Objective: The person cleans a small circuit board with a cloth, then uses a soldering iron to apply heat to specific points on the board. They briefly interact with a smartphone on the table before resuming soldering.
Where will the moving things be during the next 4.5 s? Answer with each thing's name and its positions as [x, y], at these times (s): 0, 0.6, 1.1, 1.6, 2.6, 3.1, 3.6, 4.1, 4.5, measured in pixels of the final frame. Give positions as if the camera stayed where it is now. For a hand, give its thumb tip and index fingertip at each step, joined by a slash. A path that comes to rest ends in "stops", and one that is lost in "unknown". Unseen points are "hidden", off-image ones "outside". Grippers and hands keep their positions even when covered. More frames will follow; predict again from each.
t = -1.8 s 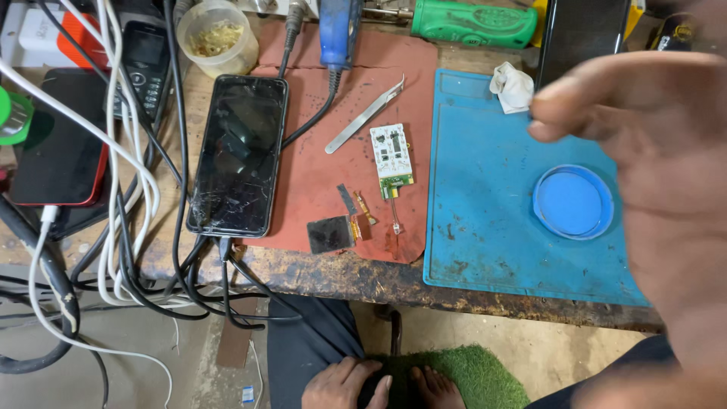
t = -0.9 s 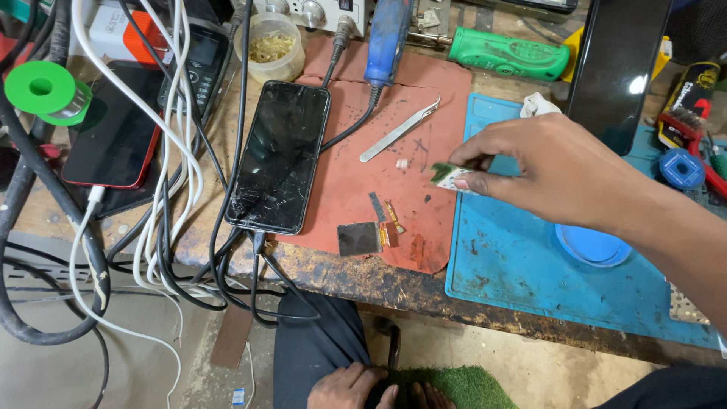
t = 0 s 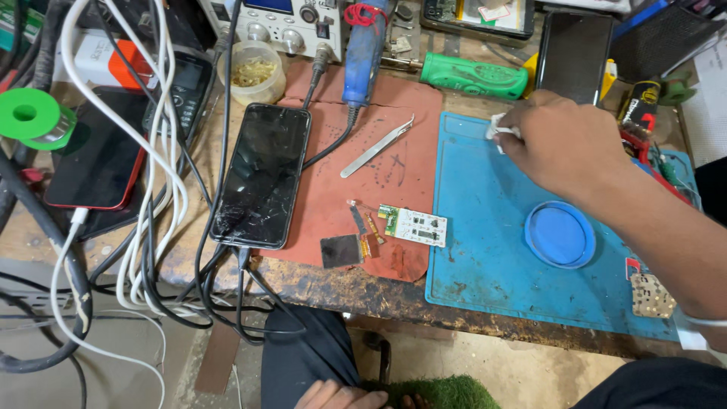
small green and white circuit board: [413, 226] [413, 226] [395, 223] [400, 217] [394, 216] [396, 223] [405, 222] stops
crumpled white cloth: [500, 130] [480, 193] [397, 214] [410, 216] [421, 216] [414, 203] [407, 192] [404, 205] [405, 205]
left hand: [386, 400]/[379, 387] [397, 239]/[378, 150] [386, 243]/[359, 144] [382, 244]/[358, 143] [380, 238]/[354, 135] [377, 232]/[359, 133] [379, 229]/[359, 134] stops
right hand: [505, 136]/[512, 123] [465, 173]/[477, 176] [411, 233]/[400, 213] [432, 251]/[402, 227] [438, 245]/[406, 223] [407, 217]/[395, 206] [401, 205]/[394, 190] [395, 223]/[401, 200] [398, 218]/[395, 196]

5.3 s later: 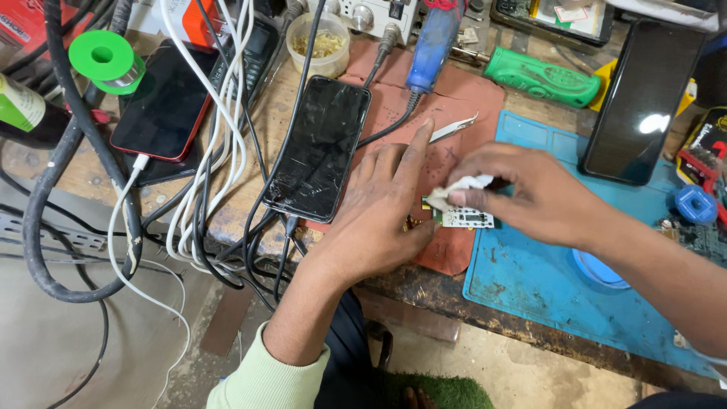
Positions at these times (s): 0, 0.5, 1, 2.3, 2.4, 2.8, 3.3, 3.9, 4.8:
small green and white circuit board: [463, 215] [463, 218] [450, 218] [460, 210] [460, 210] [466, 202] [464, 195] [463, 204] [462, 206]
crumpled white cloth: [457, 191] [458, 191] [460, 196] [544, 163] stops
left hand: [428, 222]/[423, 121] [425, 224]/[424, 120] [427, 228]/[426, 121] [428, 227]/[424, 119] [427, 226]/[424, 117] [440, 241]/[432, 131] [441, 230]/[443, 151] [441, 226]/[445, 159] [444, 231]/[447, 171]
right hand: [451, 199]/[449, 185] [447, 210]/[447, 195] [451, 212]/[453, 195] [519, 190]/[511, 139] [497, 215]/[490, 170] [480, 228]/[475, 187] [473, 207]/[473, 185] [477, 191]/[459, 183] [494, 184]/[486, 185]

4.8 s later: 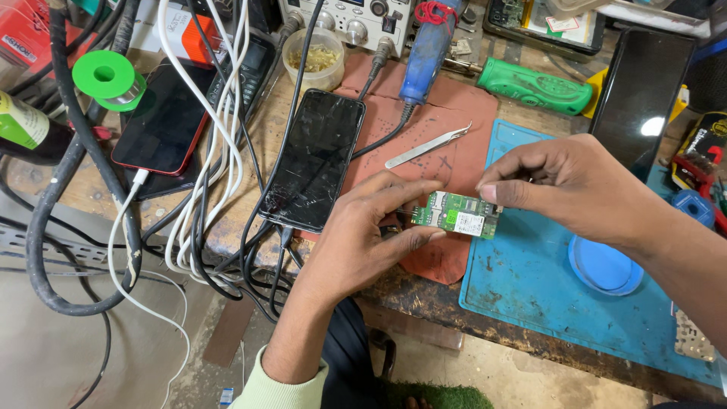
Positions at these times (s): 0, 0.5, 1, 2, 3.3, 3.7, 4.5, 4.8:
grey soldering iron: hidden hidden hidden hidden [473, 239] [511, 260] [515, 268] [520, 267]
left hand: [438, 240]/[440, 181] [440, 244]/[423, 209] [460, 252]/[414, 217] unknown
right hand: [488, 193]/[481, 193] [504, 157]/[499, 156] outside [700, 221]/[708, 208] [439, 234]/[467, 203] [478, 241]/[510, 221] [487, 245]/[514, 229] [491, 241]/[516, 226]

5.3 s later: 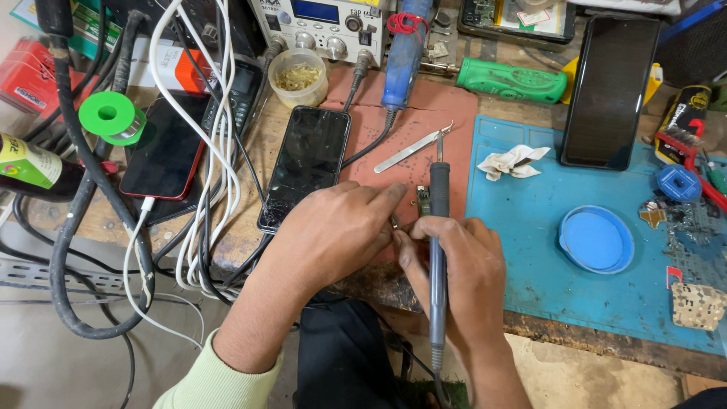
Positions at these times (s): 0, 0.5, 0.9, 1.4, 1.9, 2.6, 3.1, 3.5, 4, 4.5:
small green and white circuit board: [425, 202] [425, 202] [425, 202] [425, 202] [425, 202] [423, 228] [407, 221] [404, 212] stops
small dark display with orange flex cable: [393, 225] [391, 223] [389, 220] [401, 170] [425, 139] [451, 104] stops
grey soldering iron: [438, 250] [435, 234] [469, 248] [517, 261] [572, 278] [570, 314] [502, 295] [509, 288] [495, 279] [498, 280]
metal tweezers: [413, 149] [413, 149] [413, 149] [413, 149] [391, 156] [420, 147] stops
left hand: [384, 233]/[393, 187] [377, 211]/[394, 168] [384, 242]/[408, 194] [419, 187]/[422, 170] [468, 107]/[460, 105] [405, 233]/[438, 207] [390, 227]/[382, 215] [391, 224]/[388, 214] [389, 226]/[384, 215] [387, 227]/[380, 212]
right hand: [397, 243]/[419, 232] [406, 234]/[424, 215] [425, 229]/[452, 224] [482, 228]/[511, 234] [563, 249]/[587, 248] [586, 266]/[579, 250] [457, 244]/[475, 226] [428, 239]/[442, 228] stops

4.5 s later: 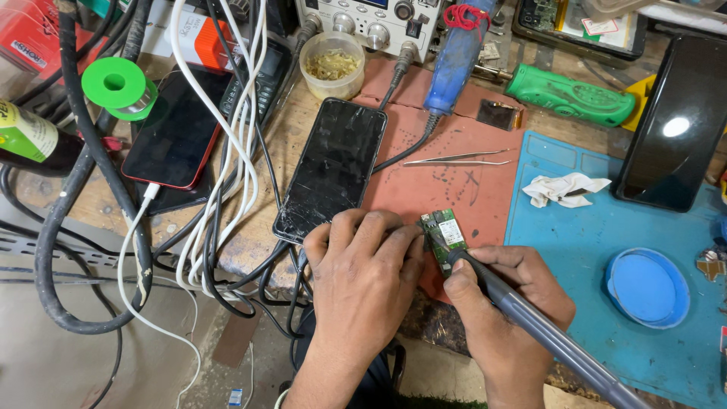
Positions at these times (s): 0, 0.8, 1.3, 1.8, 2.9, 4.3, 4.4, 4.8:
small green and white circuit board: [445, 237] [445, 235] [444, 236] [450, 245] [453, 252] [492, 222] [491, 225] [469, 235]
grey soldering iron: [536, 322] [517, 328] [524, 322] [547, 342] [612, 370] [609, 368] [613, 371] [605, 374]
left hand: [417, 247]/[411, 230] [416, 245]/[412, 230] [407, 245]/[410, 226] [416, 241]/[419, 222] [445, 212]/[481, 193] [491, 252]/[485, 187] [485, 256]/[489, 192] [446, 277]/[443, 239]
right hand: [457, 266]/[475, 255] [451, 267]/[474, 258] [454, 266]/[473, 255] [515, 278]/[531, 275] [614, 309]/[608, 303] [641, 329]/[613, 305] [644, 331]/[615, 306] [598, 323]/[582, 307]

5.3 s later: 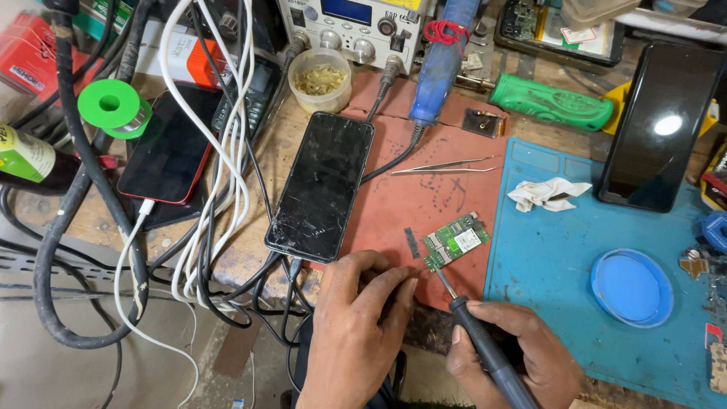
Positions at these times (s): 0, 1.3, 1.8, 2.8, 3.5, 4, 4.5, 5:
grey soldering iron: [494, 358] [495, 362] [555, 376] [382, 223] [378, 222] stops
left hand: [411, 287]/[403, 269] [410, 286]/[404, 272] [421, 304]/[403, 267] [391, 264]/[377, 256] [390, 270]/[373, 260] stops
right hand: [459, 335]/[478, 308] [451, 333]/[474, 305] [518, 322]/[550, 306] [678, 157]/[687, 158] [616, 146]/[709, 107] [663, 163]/[713, 145] [626, 187]/[724, 129] [671, 132]/[663, 128]

